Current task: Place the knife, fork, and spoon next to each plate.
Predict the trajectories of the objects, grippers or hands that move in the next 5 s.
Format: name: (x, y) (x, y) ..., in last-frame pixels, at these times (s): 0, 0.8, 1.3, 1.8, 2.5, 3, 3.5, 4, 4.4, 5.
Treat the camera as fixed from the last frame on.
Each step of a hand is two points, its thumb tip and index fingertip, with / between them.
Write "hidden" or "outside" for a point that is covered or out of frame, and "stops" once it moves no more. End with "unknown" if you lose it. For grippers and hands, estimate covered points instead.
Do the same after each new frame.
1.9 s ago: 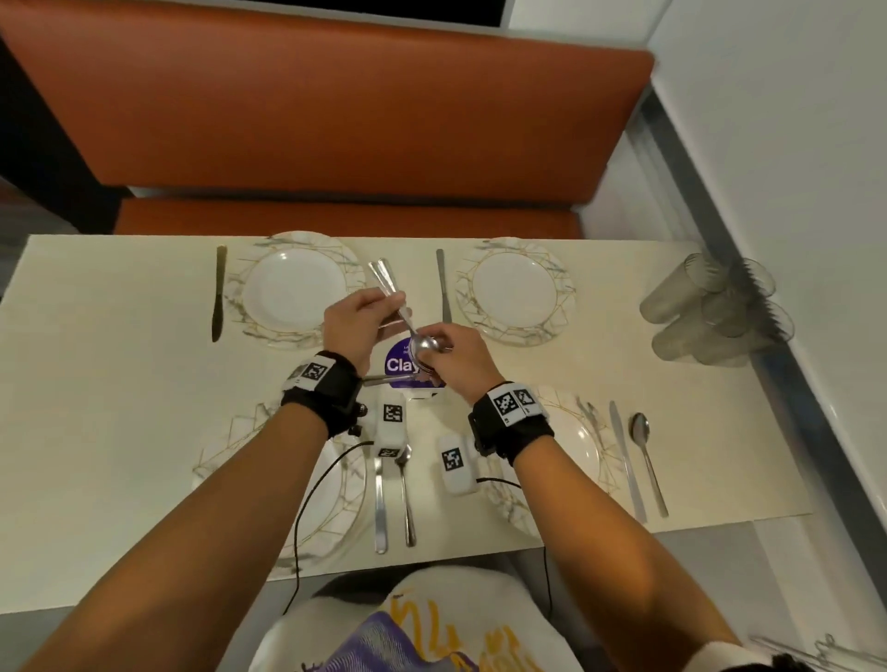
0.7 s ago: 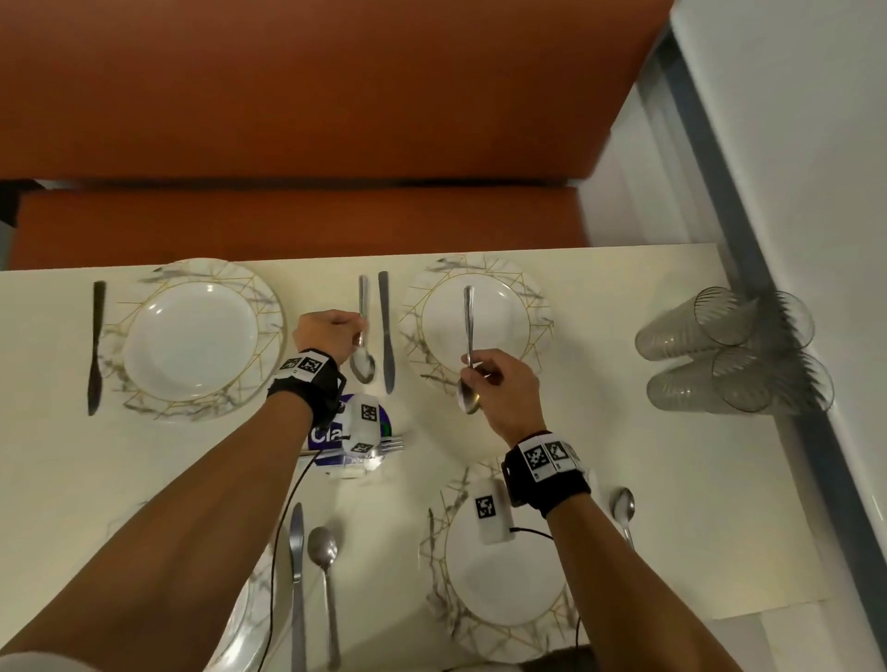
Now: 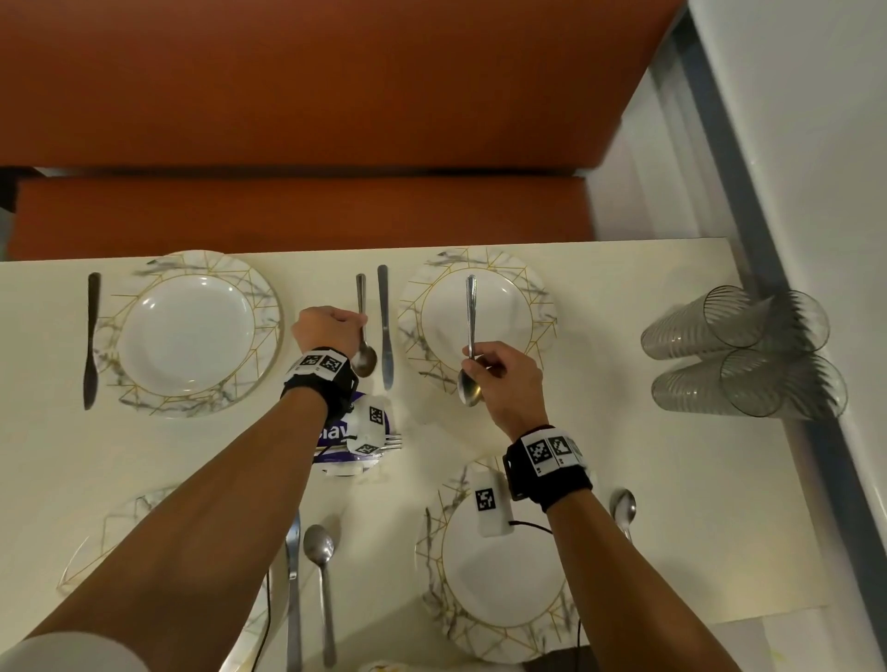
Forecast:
silver spoon: (471, 341) (339, 356) (123, 379) (44, 339) (68, 336) stops
silver fork: (319, 459) (319, 459) (319, 459) (319, 459) (319, 459) (319, 459) (303, 460) (359, 451) (329, 424) (172, 494)
silver fork: hidden hidden hidden hidden hidden hidden (314, 455) (364, 447) (335, 418) (190, 482)
silver fork: hidden hidden hidden hidden hidden hidden (314, 455) (364, 447) (335, 418) (190, 482)
silver fork: hidden hidden hidden hidden hidden hidden (314, 455) (364, 447) (335, 418) (190, 482)
left hand: (363, 314)/(361, 318) (299, 364)/(311, 365) (109, 395)/(119, 386) (30, 347)/(44, 347) (56, 345)/(65, 352) (54, 346)/(50, 340) (272, 421)/(274, 412) (335, 450)/(341, 438) (314, 429)/(317, 427) (182, 495)/(186, 486)
right hand: (470, 361)/(467, 353) (345, 375)/(343, 369) (127, 404)/(126, 396) (142, 388)/(128, 385) (168, 380)/(153, 378) (190, 391)/(171, 387) (356, 436)/(349, 428) (394, 447)/(395, 444) (364, 398)/(372, 392) (200, 461)/(212, 439)

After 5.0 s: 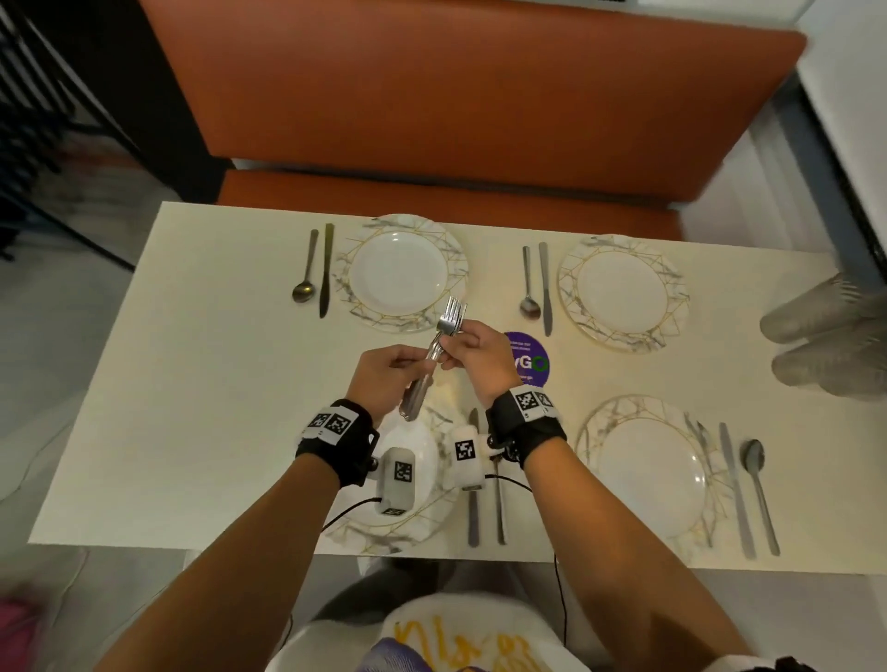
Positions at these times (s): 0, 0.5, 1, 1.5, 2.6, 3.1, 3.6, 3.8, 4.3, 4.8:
silver fork: (431, 359) (337, 401) (292, 450) (287, 458) stops
silver fork: (434, 359) (363, 406) (367, 430) (370, 431) (515, 449) (559, 432) (559, 469) (560, 472) (561, 475) (561, 480)
silver fork: (434, 359) (359, 408) (362, 433) (366, 434) (518, 452) (628, 437) (633, 443) (631, 445) (632, 453) (602, 441)
silver fork: (434, 359) (362, 406) (366, 431) (369, 431) (516, 450) (624, 436) (629, 442) (627, 444) (628, 452) (598, 439)
left hand: (431, 365)/(432, 361) (334, 410)/(338, 406) (281, 452)/(290, 452) (278, 466)/(283, 470) (516, 445)/(513, 430) (557, 430)/(559, 426) (550, 466)/(557, 468) (550, 467)/(556, 469) (554, 470)/(556, 473) (603, 440)/(586, 446)
right hand: (445, 342)/(447, 332) (370, 394)/(370, 382) (372, 417)/(369, 406) (376, 419)/(373, 408) (520, 423)/(523, 410) (630, 421)/(628, 407) (633, 423)/(629, 413) (632, 427)/(628, 416) (634, 435)/(631, 424) (605, 421)/(602, 406)

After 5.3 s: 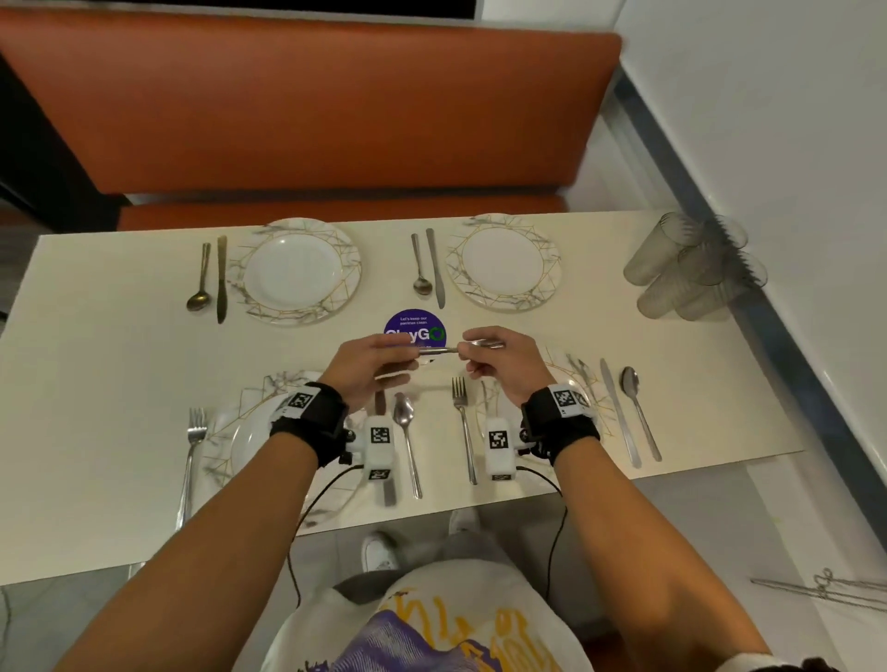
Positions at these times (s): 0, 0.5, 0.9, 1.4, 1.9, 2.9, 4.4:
silver fork: (446, 349) (444, 324) (522, 292) (576, 268) (569, 260) (565, 249) (565, 249)
silver fork: (446, 349) (441, 324) (516, 293) (528, 284) (515, 289) (498, 297) (371, 269)
left hand: (416, 355)/(413, 343) (434, 316)/(437, 314) (520, 277)/(517, 274) (532, 263)/(531, 260) (517, 269)/(516, 266) (494, 275)/(499, 272) (317, 303)/(324, 303)
right hand: (462, 350)/(466, 341) (457, 336)/(455, 340) (524, 297)/(526, 295) (578, 272)/(576, 272) (574, 263)/(573, 266) (541, 248)/(532, 244) (374, 276)/(370, 277)

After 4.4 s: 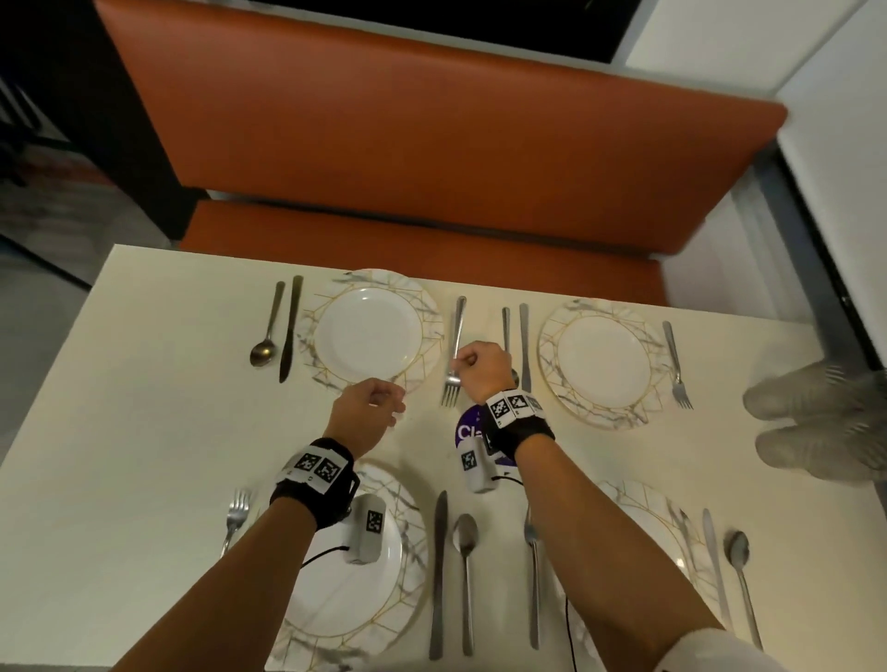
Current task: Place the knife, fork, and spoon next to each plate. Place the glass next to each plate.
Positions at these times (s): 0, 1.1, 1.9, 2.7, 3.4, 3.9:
ribbed clear glass: (796, 391) (796, 391) (796, 391) (812, 384) (795, 386) (788, 387)
ribbed clear glass: (880, 455) (880, 455) (880, 455) (855, 435) (843, 445) outside
left hand: (394, 394)/(401, 394) (399, 411)/(406, 409) (564, 420)/(572, 423) (857, 424)/(872, 367) (823, 413)/(847, 355) (836, 427)/(811, 352)
right hand: (459, 364)/(454, 363) (462, 347)/(460, 350) (622, 427)/(612, 417) outside outside outside

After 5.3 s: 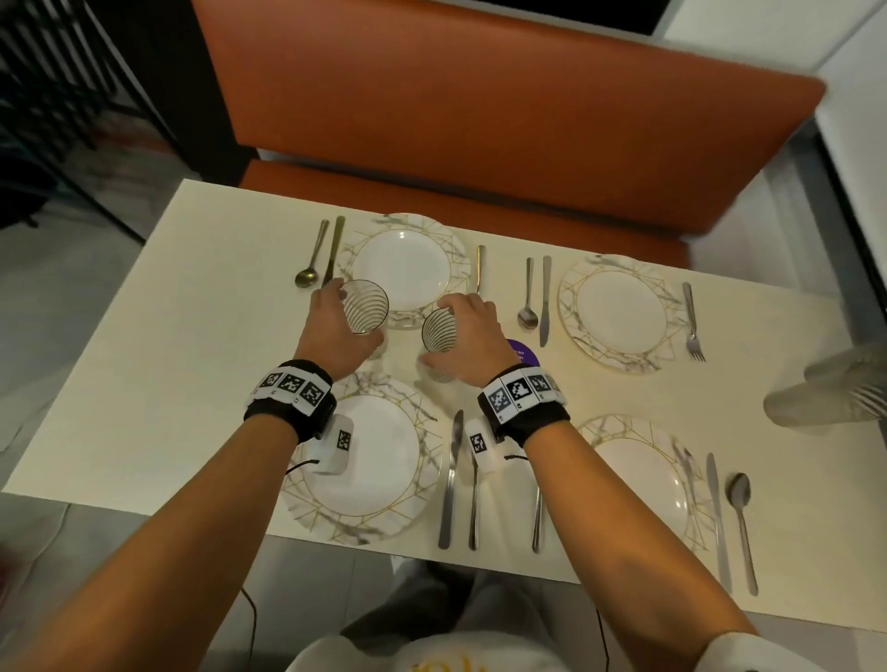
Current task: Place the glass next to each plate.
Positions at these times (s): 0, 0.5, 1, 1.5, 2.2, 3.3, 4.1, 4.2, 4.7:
ribbed clear glass: (363, 313) (337, 303) (343, 302) (329, 308) stops
ribbed clear glass: (442, 339) (443, 353) (444, 353) (409, 348) stops
ribbed clear glass: (818, 402) (818, 402) (818, 402) (818, 402) (836, 397) (644, 349) (610, 354) stops
ribbed clear glass: (848, 369) (848, 369) (848, 369) (848, 369) (864, 359) (765, 364) (736, 417) (739, 418) (742, 430)
left hand: (381, 333)/(340, 284) (355, 322)/(311, 276) (384, 323)/(315, 250) (617, 326)/(608, 288) outside/(882, 353) (683, 372)/(660, 311) (630, 380)/(609, 319) (631, 381)/(608, 316) (611, 399)/(581, 316)
right hand: (421, 359)/(442, 307) (428, 375)/(440, 323) (432, 372)/(462, 313) (666, 367)/(671, 345) outside (797, 368)/(816, 334) (728, 420)/(747, 385) (730, 422)/(748, 386) (727, 400)/(747, 369)

